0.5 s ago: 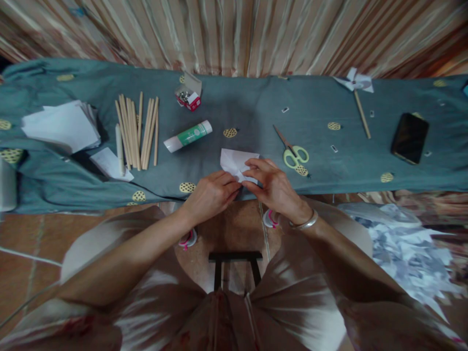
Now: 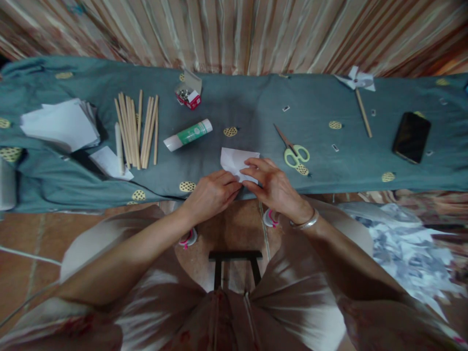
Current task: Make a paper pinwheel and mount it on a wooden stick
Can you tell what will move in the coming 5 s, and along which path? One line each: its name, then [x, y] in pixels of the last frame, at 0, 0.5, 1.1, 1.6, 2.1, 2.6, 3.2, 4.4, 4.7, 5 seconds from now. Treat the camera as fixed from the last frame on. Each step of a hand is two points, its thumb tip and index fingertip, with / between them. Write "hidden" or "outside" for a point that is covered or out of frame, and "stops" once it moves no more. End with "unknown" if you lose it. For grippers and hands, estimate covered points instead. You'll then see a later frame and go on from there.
left hand: [239, 190]/[239, 190] [239, 189]/[239, 189] [237, 189]/[238, 188] [238, 188]/[239, 187] [229, 178]/[230, 177] [230, 175]/[230, 173] [237, 185]/[236, 184] [236, 188]/[235, 186] [235, 188]/[237, 184] [236, 191]/[240, 186]
right hand: [243, 181]/[239, 174] [244, 181]/[237, 176] [243, 179]/[232, 178] [252, 176]/[238, 171] [259, 169]/[248, 162] [257, 175]/[248, 174] [249, 187]/[247, 175] [248, 183]/[247, 187] [245, 177]/[243, 182] [247, 175]/[243, 180]

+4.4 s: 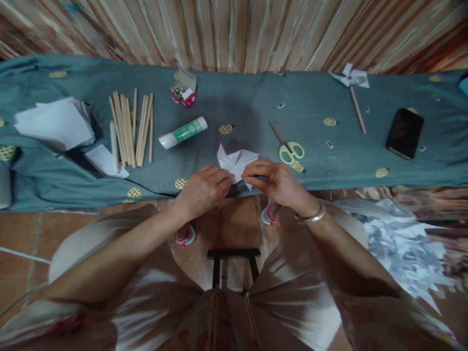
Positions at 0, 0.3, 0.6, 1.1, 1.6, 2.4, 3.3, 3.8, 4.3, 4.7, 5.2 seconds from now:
right hand: [243, 179]/[241, 184] [240, 174]/[238, 179] [241, 172]/[238, 177] [240, 177]/[239, 182] [240, 173]/[239, 179] [238, 173]/[239, 177] [237, 173]/[233, 172] [240, 174]/[233, 176] [235, 170]/[235, 178] [235, 171]/[235, 179] [254, 166]/[240, 162]

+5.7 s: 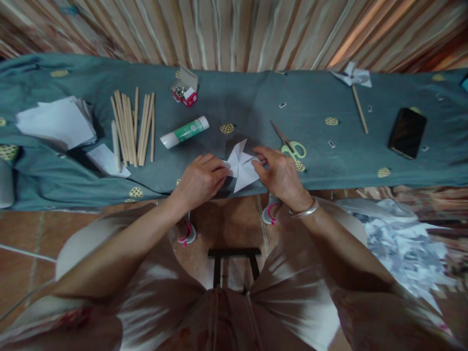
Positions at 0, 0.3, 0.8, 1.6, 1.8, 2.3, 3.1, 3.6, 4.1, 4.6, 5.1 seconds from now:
left hand: [227, 176]/[228, 176] [227, 175]/[231, 174] [229, 177]/[231, 175] [243, 191]/[245, 185] [241, 185]/[240, 187] [233, 181]/[236, 181] [232, 182]/[235, 183] [234, 183]/[240, 178] [236, 184]/[241, 182] stops
right hand: [255, 162]/[251, 151] [256, 163]/[252, 153] [256, 164]/[251, 154] [253, 165]/[251, 165] [257, 167]/[253, 163] [260, 183]/[248, 171] [253, 179]/[249, 180] [244, 171]/[242, 173] [242, 171]/[240, 168] [242, 175]/[239, 176] [241, 175]/[238, 177]

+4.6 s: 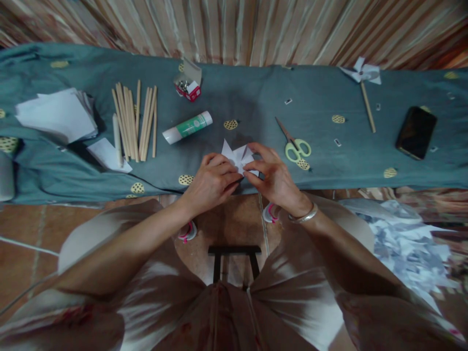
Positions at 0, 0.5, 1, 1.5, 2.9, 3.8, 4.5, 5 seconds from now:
left hand: [239, 183]/[242, 179] [238, 181]/[242, 180] [239, 180]/[242, 179] [239, 180]/[242, 179] [238, 179]/[242, 179] [238, 180]/[242, 179] [236, 177]/[242, 175] [237, 168]/[241, 166]
right hand: [246, 172]/[242, 173] [245, 172]/[241, 174] [246, 176]/[239, 174] [245, 175]/[240, 171] [249, 173]/[235, 165] [254, 169]/[241, 157] [247, 164]/[248, 147] [246, 156]/[253, 141]

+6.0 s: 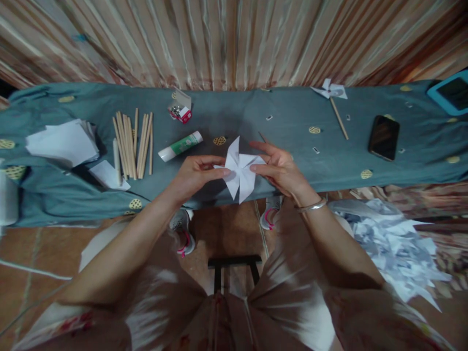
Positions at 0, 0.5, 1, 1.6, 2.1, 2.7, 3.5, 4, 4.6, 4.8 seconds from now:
white paper pinwheel: [239, 170] [241, 174] [238, 171] [237, 170] [237, 171] [236, 171] [229, 154] [234, 157] stops
left hand: [234, 173]/[232, 165] [241, 183]/[240, 179] [240, 174]/[237, 173] [239, 172]/[236, 170] [240, 173]/[236, 173] [238, 171]/[235, 171] [233, 155]/[230, 156] [238, 159]/[235, 161] [240, 163]/[237, 162] [240, 163]/[237, 164]
right hand: [248, 169]/[247, 146] [248, 174]/[246, 148] [244, 173]/[244, 151] [244, 174]/[242, 156] [243, 176]/[244, 157] [241, 176]/[244, 156] [238, 178]/[235, 179] [239, 166]/[239, 168] [239, 166]/[243, 170] [238, 167]/[243, 171]

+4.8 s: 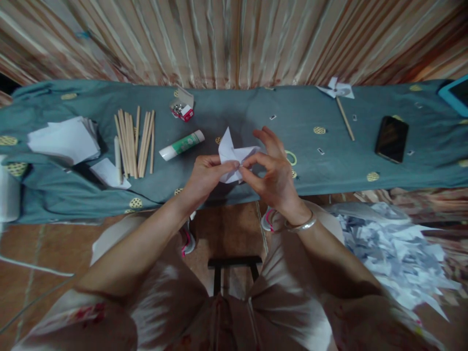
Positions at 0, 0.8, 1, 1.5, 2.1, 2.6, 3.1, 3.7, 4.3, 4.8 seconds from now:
white paper pinwheel: [236, 160] [237, 164] [236, 164] [236, 164] [235, 158] [236, 159] [235, 158] [235, 159] [233, 156] [231, 150]
left hand: [242, 163]/[239, 164] [242, 168]/[239, 171] [241, 168]/[239, 171] [241, 167]/[237, 171] [241, 161]/[237, 164] [242, 164]/[238, 166] [241, 163]/[238, 163] [242, 164]/[238, 165] [238, 158]/[235, 161] [235, 152]/[230, 156]
right hand: [240, 167]/[245, 172] [239, 169]/[246, 174] [238, 170]/[243, 171] [240, 169]/[245, 174] [243, 162]/[245, 164] [243, 163]/[246, 165] [244, 161]/[247, 164] [243, 162]/[245, 165] [240, 164]/[244, 165] [251, 156]/[252, 154]

